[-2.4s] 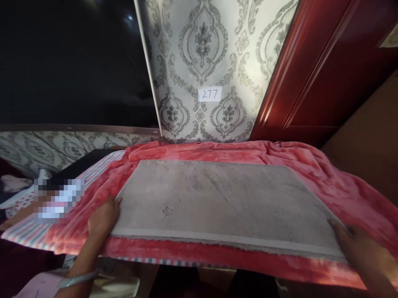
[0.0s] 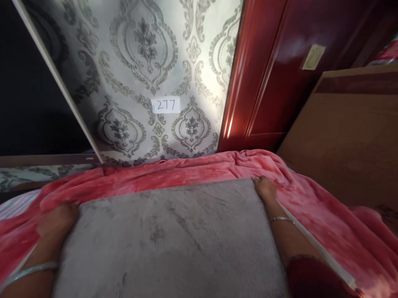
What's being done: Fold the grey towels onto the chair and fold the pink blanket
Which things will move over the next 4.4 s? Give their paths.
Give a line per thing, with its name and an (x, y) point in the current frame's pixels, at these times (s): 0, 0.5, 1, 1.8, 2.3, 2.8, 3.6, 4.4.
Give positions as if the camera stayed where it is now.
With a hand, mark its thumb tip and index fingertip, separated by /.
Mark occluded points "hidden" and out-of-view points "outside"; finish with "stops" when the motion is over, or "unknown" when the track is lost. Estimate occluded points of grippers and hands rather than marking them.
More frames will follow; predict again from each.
grey towel: (174, 244) (173, 243) (187, 247) (187, 247) (187, 247) (197, 258) hidden (218, 242)
right hand: (254, 177)/(257, 179) (258, 177)/(262, 179) (239, 179)/(241, 170) unknown

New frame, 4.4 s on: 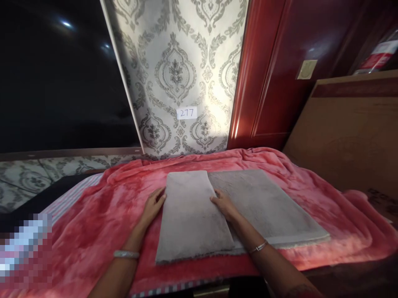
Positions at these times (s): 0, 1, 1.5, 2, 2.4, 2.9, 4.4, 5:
left hand: (166, 195)/(167, 189) (172, 199)/(172, 189) (172, 198)/(172, 188) (173, 199)/(173, 189) (172, 199)/(172, 189) (173, 199)/(173, 189) (209, 183)/(210, 175) (209, 184)/(210, 175)

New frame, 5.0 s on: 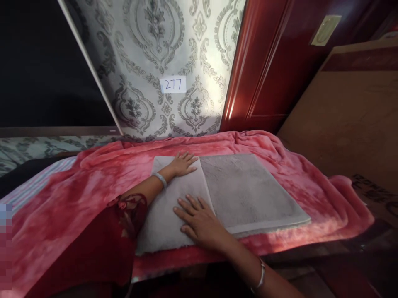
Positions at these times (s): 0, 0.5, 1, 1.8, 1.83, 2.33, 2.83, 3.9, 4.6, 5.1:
grey towel: (215, 197) (215, 197) (215, 197) (215, 197) (215, 197) (215, 197) (215, 197) hidden (189, 199) (184, 199)
left hand: (195, 169)/(197, 159) (188, 253)/(197, 218) (188, 257)/(198, 219) (170, 247)/(176, 219) (169, 247)/(176, 219) (165, 231)/(174, 216) (163, 229)/(173, 215) (156, 182)/(159, 175) (171, 183)/(174, 173) (165, 185)/(163, 171)
right hand: (179, 232)/(172, 212) (184, 189)/(176, 178) (189, 166)/(188, 158) (153, 174)/(152, 166) (154, 172)/(153, 164) (169, 171)/(168, 162) (259, 176)/(261, 169) unknown

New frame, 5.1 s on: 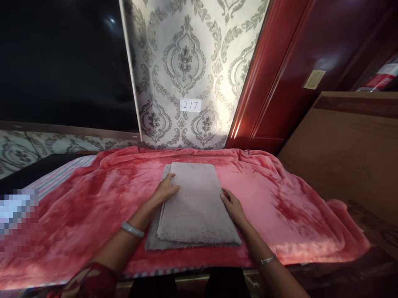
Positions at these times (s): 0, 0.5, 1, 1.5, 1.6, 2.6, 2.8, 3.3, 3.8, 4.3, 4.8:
left hand: (176, 189)/(175, 176) (167, 204)/(173, 185) (165, 205)/(169, 188) (187, 188)/(192, 179) (189, 187)/(193, 178) (185, 180)/(184, 171) (188, 211)/(191, 195) (183, 242)/(181, 213) (175, 230)/(183, 212) stops
right hand: (221, 195)/(218, 189) (222, 197)/(220, 190) (217, 196)/(215, 186) (175, 230)/(168, 210) (175, 230)/(168, 210) (182, 247)/(172, 226) (198, 220)/(189, 205) (189, 196)/(184, 184) (174, 198)/(167, 186) (169, 174)/(168, 166) (197, 186)/(194, 175)

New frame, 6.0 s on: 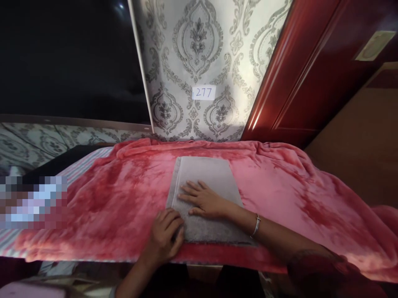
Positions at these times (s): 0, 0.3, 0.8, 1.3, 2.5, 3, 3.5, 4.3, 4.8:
left hand: (179, 226)/(185, 223) (180, 231)/(187, 228) (179, 229)/(189, 216) (178, 226)/(188, 214) (177, 231)/(188, 215) (179, 230)/(188, 214) (159, 225)/(177, 215) (160, 219)/(179, 212) (173, 212)/(192, 201)
right hand: (186, 216)/(178, 197) (182, 196)/(176, 182) (184, 185)/(180, 174) (179, 166)/(179, 159) (173, 167)/(171, 161) (190, 175)/(185, 165) (250, 214)/(244, 196) (249, 236)/(235, 212) (201, 228)/(190, 198)

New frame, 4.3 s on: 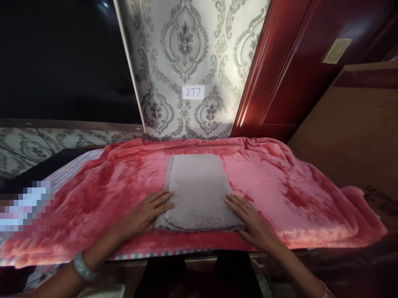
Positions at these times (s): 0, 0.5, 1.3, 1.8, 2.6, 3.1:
grey towel: (198, 190) (202, 191) (247, 185) (190, 195) stops
left hand: (156, 214)/(174, 207) (168, 206)/(186, 194) (163, 167)/(162, 159) unknown
right hand: (239, 223)/(226, 201) (195, 219)/(183, 191) (279, 175)/(279, 170) (221, 169)/(217, 170) (207, 173)/(210, 160) (196, 179)/(199, 167)

